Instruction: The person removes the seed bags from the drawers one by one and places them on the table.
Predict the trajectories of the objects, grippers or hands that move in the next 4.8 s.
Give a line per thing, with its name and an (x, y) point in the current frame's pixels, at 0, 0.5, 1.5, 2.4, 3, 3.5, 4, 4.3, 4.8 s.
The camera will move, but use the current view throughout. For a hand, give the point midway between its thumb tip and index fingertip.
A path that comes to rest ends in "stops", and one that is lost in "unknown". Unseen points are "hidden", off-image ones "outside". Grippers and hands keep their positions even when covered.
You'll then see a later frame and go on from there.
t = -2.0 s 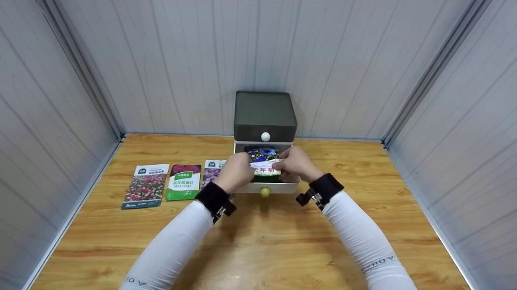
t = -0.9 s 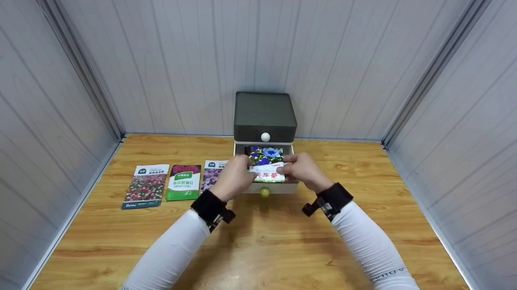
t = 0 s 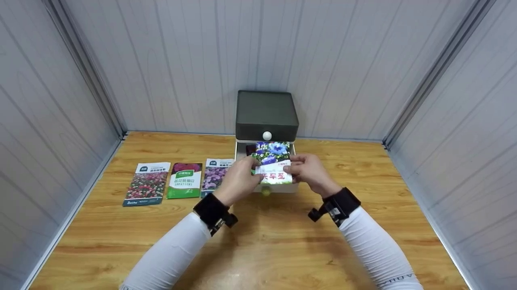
blue cornflower seed packet: (273, 163) (280, 165) (305, 164) (331, 166) (326, 174) (318, 179) (313, 178) (310, 178) (308, 178)
left hand: (259, 171) (262, 172) (285, 172) (318, 179) (326, 192) (318, 200) (314, 199) (310, 196) (307, 196)
right hand: (283, 162) (291, 163) (313, 164) (336, 166) (332, 174) (325, 180) (320, 178) (317, 178) (313, 178)

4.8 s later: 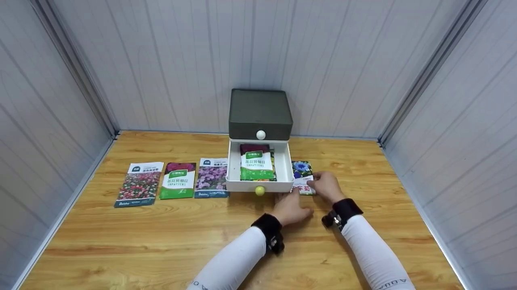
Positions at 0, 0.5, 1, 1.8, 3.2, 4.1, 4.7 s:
blue cornflower seed packet: (301, 177) (300, 178) (300, 179) (286, 181) stops
left hand: (301, 195) (300, 193) (300, 197) (284, 204) (246, 154) (251, 165) (251, 163)
right hand: (307, 177) (306, 178) (308, 176) (307, 167) (267, 165) (264, 168) (264, 168)

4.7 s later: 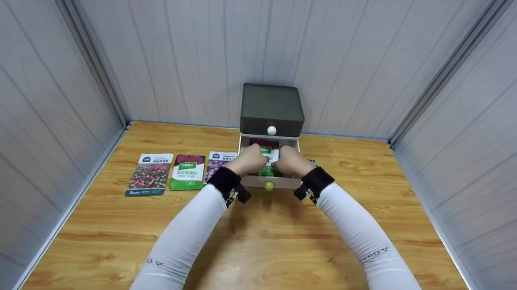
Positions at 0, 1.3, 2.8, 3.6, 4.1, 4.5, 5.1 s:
green and white impatiens seed packet: (268, 159) (268, 156) (275, 158) (286, 161) (299, 162) (307, 163) (319, 164)
left hand: (261, 158) (260, 151) (259, 157) (271, 159) (284, 162) (292, 165) (307, 170)
right hand: (273, 163) (276, 160) (284, 156) (296, 160) (308, 162) (317, 162) (328, 162)

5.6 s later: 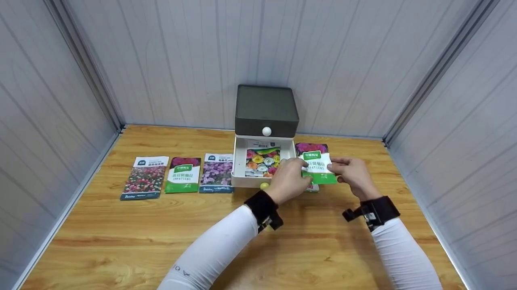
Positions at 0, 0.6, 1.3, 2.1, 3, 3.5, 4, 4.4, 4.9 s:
green and white impatiens seed packet: (316, 164) (326, 161) (334, 167) (335, 176) (333, 176) stops
left hand: (306, 171) (318, 167) (331, 176) (334, 193) (333, 200) (333, 202) (333, 203) (334, 195) (316, 167)
right hand: (326, 161) (334, 160) (343, 165) (344, 172) (342, 175) (341, 175) (341, 175) (340, 168) (321, 155)

